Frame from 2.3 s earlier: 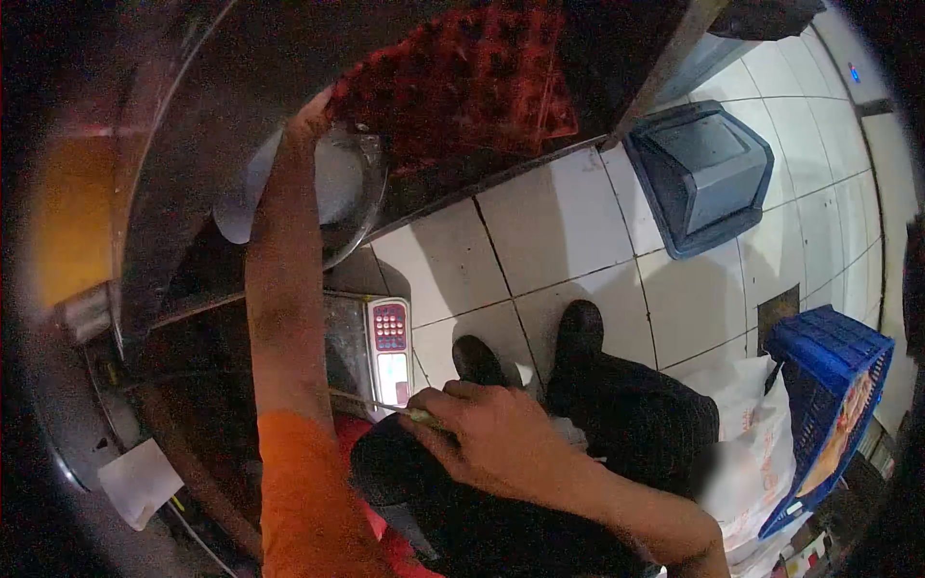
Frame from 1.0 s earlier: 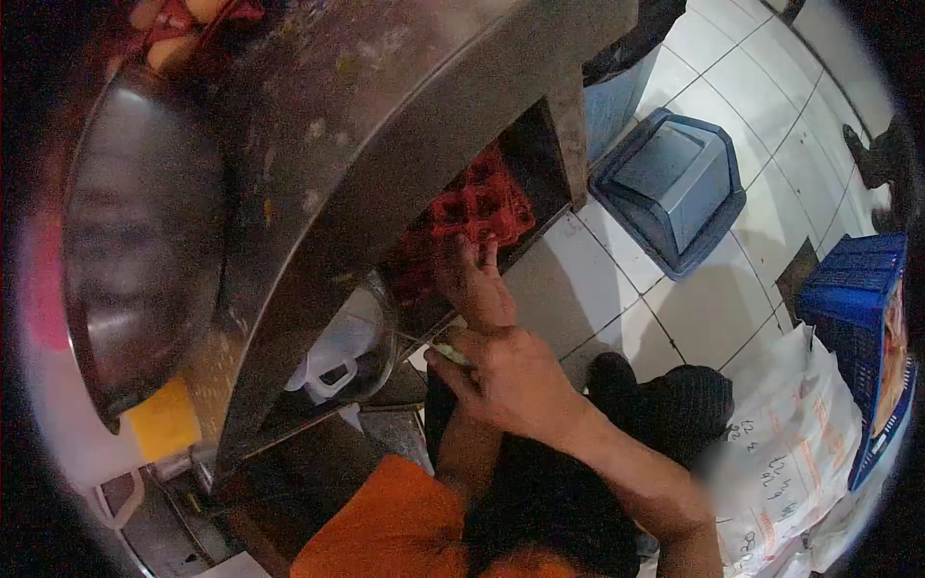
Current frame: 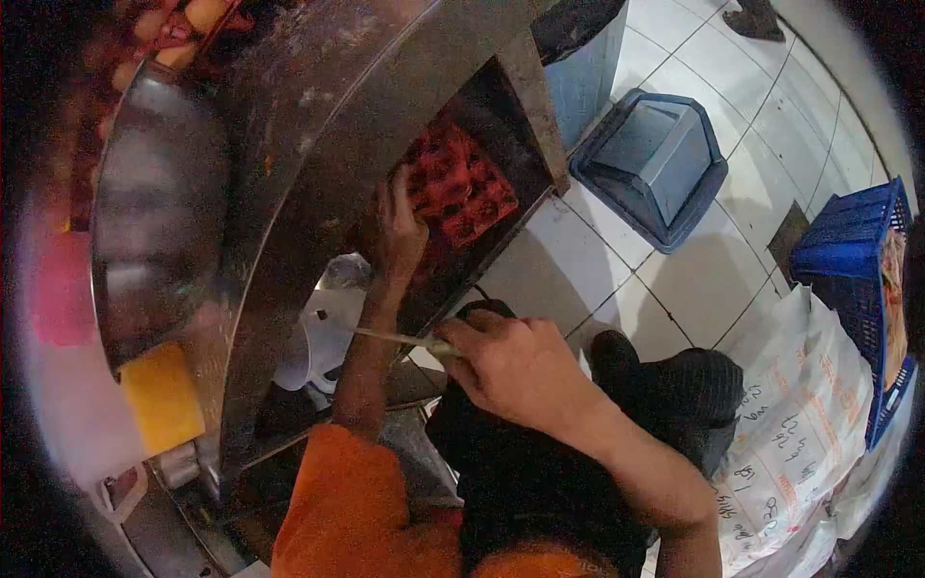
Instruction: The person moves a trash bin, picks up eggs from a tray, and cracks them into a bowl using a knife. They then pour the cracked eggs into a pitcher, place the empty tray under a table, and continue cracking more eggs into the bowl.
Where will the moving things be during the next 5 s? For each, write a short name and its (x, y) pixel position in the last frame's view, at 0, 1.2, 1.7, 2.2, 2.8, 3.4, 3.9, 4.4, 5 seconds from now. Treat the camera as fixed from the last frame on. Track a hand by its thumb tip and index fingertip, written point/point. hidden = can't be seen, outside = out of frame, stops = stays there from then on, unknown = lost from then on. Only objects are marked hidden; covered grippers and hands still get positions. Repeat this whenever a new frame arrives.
small knife with green handle: (412, 341) (433, 346) (436, 351) (442, 356) (426, 341) (423, 335) (439, 319) stops
empty red egg tray: (451, 185) (444, 184) (426, 202) (422, 208) (444, 171) (440, 173) (450, 184) (458, 178) (444, 198)
left hand: (417, 212)/(400, 167) (421, 211)/(381, 163) (352, 255)/(350, 223) (335, 234)/(323, 197) (434, 243)/(411, 194) (420, 209)/(406, 177) (447, 198)/(431, 168) (455, 222)/(441, 179) (375, 255)/(364, 227)
right hand: (455, 362)/(456, 333) (490, 354)/(490, 339) (487, 358)/(487, 338) (495, 363)/(493, 339) (491, 346)/(488, 329) (482, 343)/(481, 325) (489, 334)/(480, 301) (502, 334)/(500, 318) (499, 333)/(496, 316)

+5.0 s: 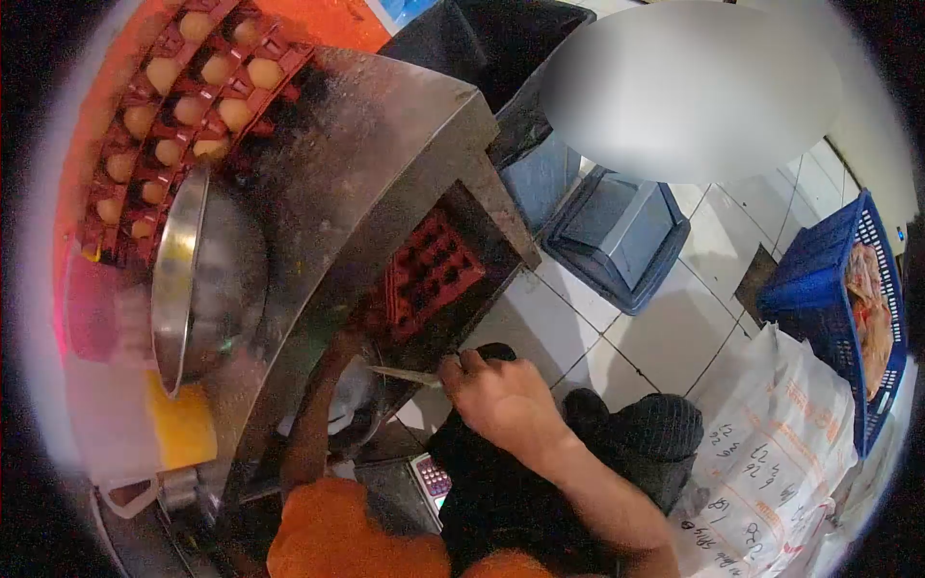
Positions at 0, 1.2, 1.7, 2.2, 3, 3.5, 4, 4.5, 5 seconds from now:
small knife with green handle: (412, 376) (410, 380) (399, 397) (409, 388) (409, 392) (416, 393) (414, 391) (406, 387) (396, 378)
empty red egg tray: (428, 275) (435, 280) (437, 276) (436, 275) (421, 276) (417, 279) (410, 271) (420, 261) (458, 260)
left hand: (368, 323)/(359, 298) (419, 279)/(403, 264) (435, 302)/(400, 255) (444, 305)/(406, 254) (386, 315)/(370, 260) (358, 321)/(360, 280) (360, 325)/(369, 285) (431, 300)/(420, 246) (443, 282)/(420, 256)
right hand: (462, 385)/(460, 372) (456, 394)/(452, 376) (443, 399)/(442, 387) (461, 394)/(460, 384) (466, 401)/(459, 386) (465, 398)/(462, 384) (464, 401)/(463, 385) (456, 401)/(457, 387) (427, 387)/(428, 368)

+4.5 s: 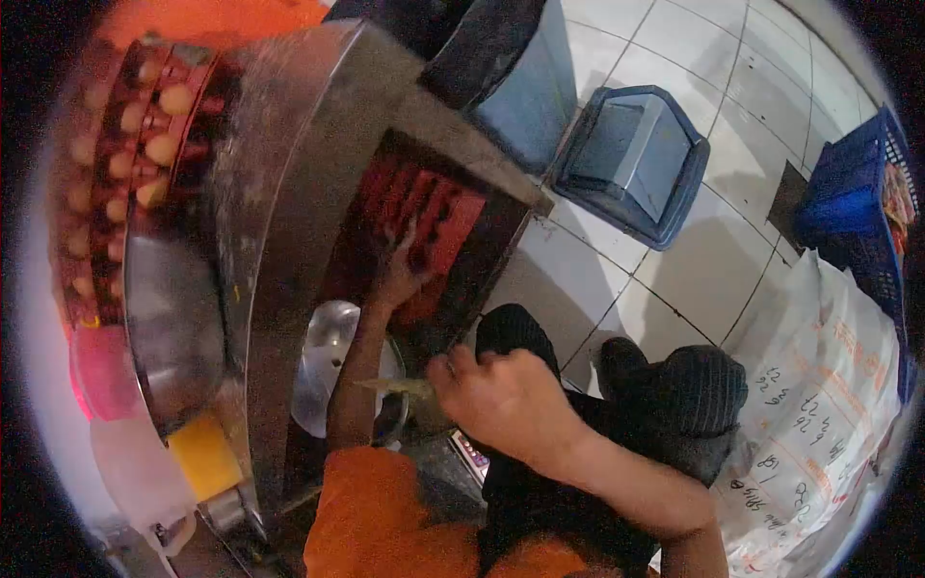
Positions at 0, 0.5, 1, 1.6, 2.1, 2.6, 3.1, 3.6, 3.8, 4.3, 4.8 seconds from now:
small knife with green handle: (402, 386) (393, 375) (819, 409) hidden hidden hidden hidden hidden hidden hidden (81, 302)
empty red egg tray: (416, 231) (458, 221) hidden hidden hidden hidden hidden hidden hidden hidden hidden
brown egg: hidden hidden (156, 263) (171, 250) (147, 318) (64, 392) (66, 373) (162, 318) (148, 299) (148, 317) (234, 295)
left hand: (436, 271)/(412, 215) (446, 249)/(418, 225) (503, 560)/(481, 495) (57, 315)/(51, 277) unknown
right hand: (460, 392)/(459, 377) (427, 381)/(425, 359) (788, 473)/(768, 438) unknown

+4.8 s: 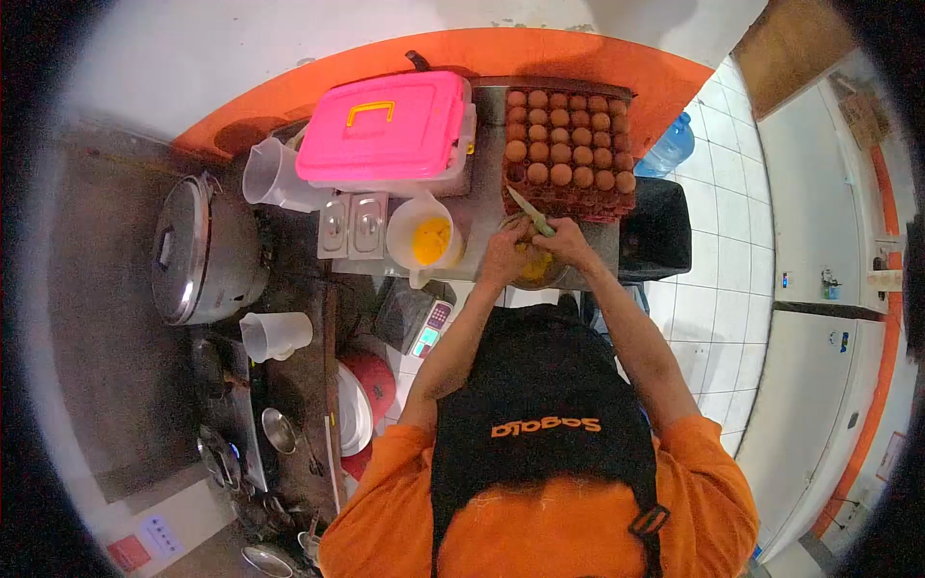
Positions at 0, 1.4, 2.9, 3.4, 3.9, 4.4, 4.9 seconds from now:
small knife with green handle: (530, 212) (648, 210) (561, 206) (684, 219) (545, 195) (536, 212) (531, 225)
brown egg: (538, 173) (535, 169) (542, 223) hidden hidden hidden hidden
brown egg: (561, 173) (561, 173) (561, 173) (564, 173) (526, 191) (529, 231) (527, 236)
left hand: (534, 245)/(529, 222) (543, 169)/(527, 143) (545, 242)/(541, 201) (559, 193)/(564, 161) (536, 201)/(530, 179) (537, 246)/(529, 215) (529, 254)/(522, 221)
right hand: (531, 242)/(535, 232) (642, 214)/(645, 211) (554, 232)/(556, 225) (676, 224)/(680, 222) (549, 218)/(553, 219) (535, 242)/(540, 236) (531, 246)/(535, 236)

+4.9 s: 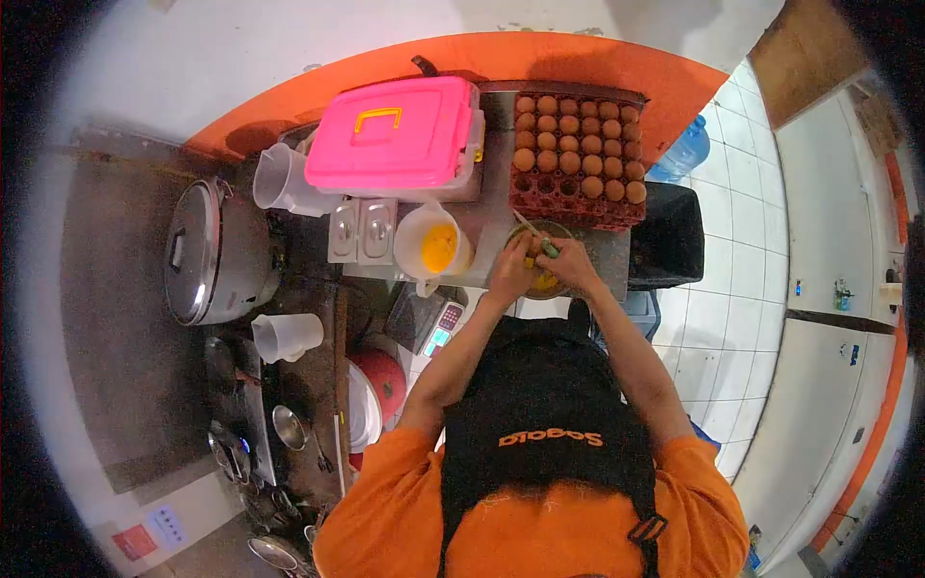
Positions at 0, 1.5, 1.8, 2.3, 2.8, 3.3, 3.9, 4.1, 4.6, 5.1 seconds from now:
small knife with green handle: (538, 236) (619, 200) (570, 206) (543, 237) (574, 209) (699, 236) (578, 210) (550, 226) (574, 219) (711, 240)
brown egg: (593, 186) (578, 189) (538, 208) (537, 250) (553, 228) hidden hidden hidden hidden hidden
brown egg: (614, 189) (614, 189) (614, 189) (614, 189) (614, 189) (613, 189) (547, 226) (543, 245) (561, 237) (696, 243)
left hand: (537, 264)/(530, 230) (584, 198)/(571, 163) (543, 220)/(537, 195) (544, 267)/(543, 244) (563, 242)/(563, 206) (612, 204)/(619, 175) (552, 241)/(547, 211) (546, 263)/(546, 232) (563, 258)/(561, 215) (630, 205)/(644, 183)
right hand: (537, 257)/(543, 247) (620, 222)/(620, 223) (560, 235)/(569, 227) (546, 256)/(546, 236) (562, 236)/(565, 229) (686, 245)/(693, 242) (563, 231)/(570, 221) (549, 255)/(555, 245) (566, 247)/(569, 240) (705, 246)/(703, 247)

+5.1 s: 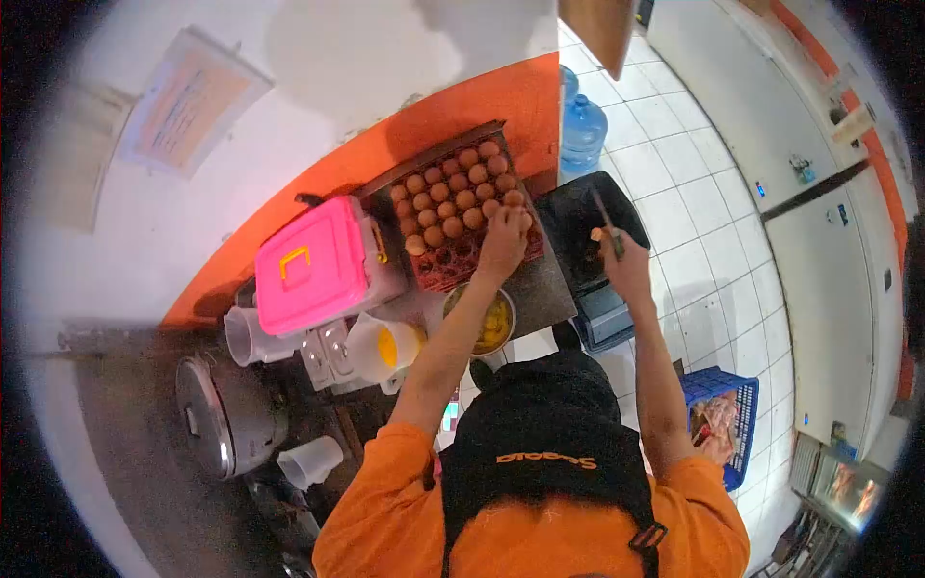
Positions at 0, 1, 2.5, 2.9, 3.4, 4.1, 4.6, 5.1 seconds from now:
small knife with green handle: (608, 225) (461, 296) (449, 298) (452, 289) (470, 309) (607, 223) (451, 288) (455, 298)
brown egg: (520, 220) (466, 316) hidden hidden hidden hidden hidden hidden
brown egg: (415, 244) (415, 244) (423, 283) (456, 311) (463, 310) (589, 234) hidden hidden
brown egg: (434, 236) (434, 236) (434, 236) (434, 236) (434, 236) (433, 235) (433, 279) (457, 314)
left hand: (522, 235)/(522, 209) (471, 332)/(458, 303) (429, 292)/(415, 271) (461, 323)/(444, 296) (464, 335)/(461, 319) (435, 250)/(427, 219) (442, 289)/(426, 265) (466, 327)/(453, 301)
right hand: (604, 235)/(606, 235) (470, 323)/(476, 310) (445, 304)/(454, 299) (458, 317)/(463, 300) (479, 323)/(471, 299) (600, 232)/(606, 224) (455, 299)/(462, 296) (465, 322)/(467, 310)

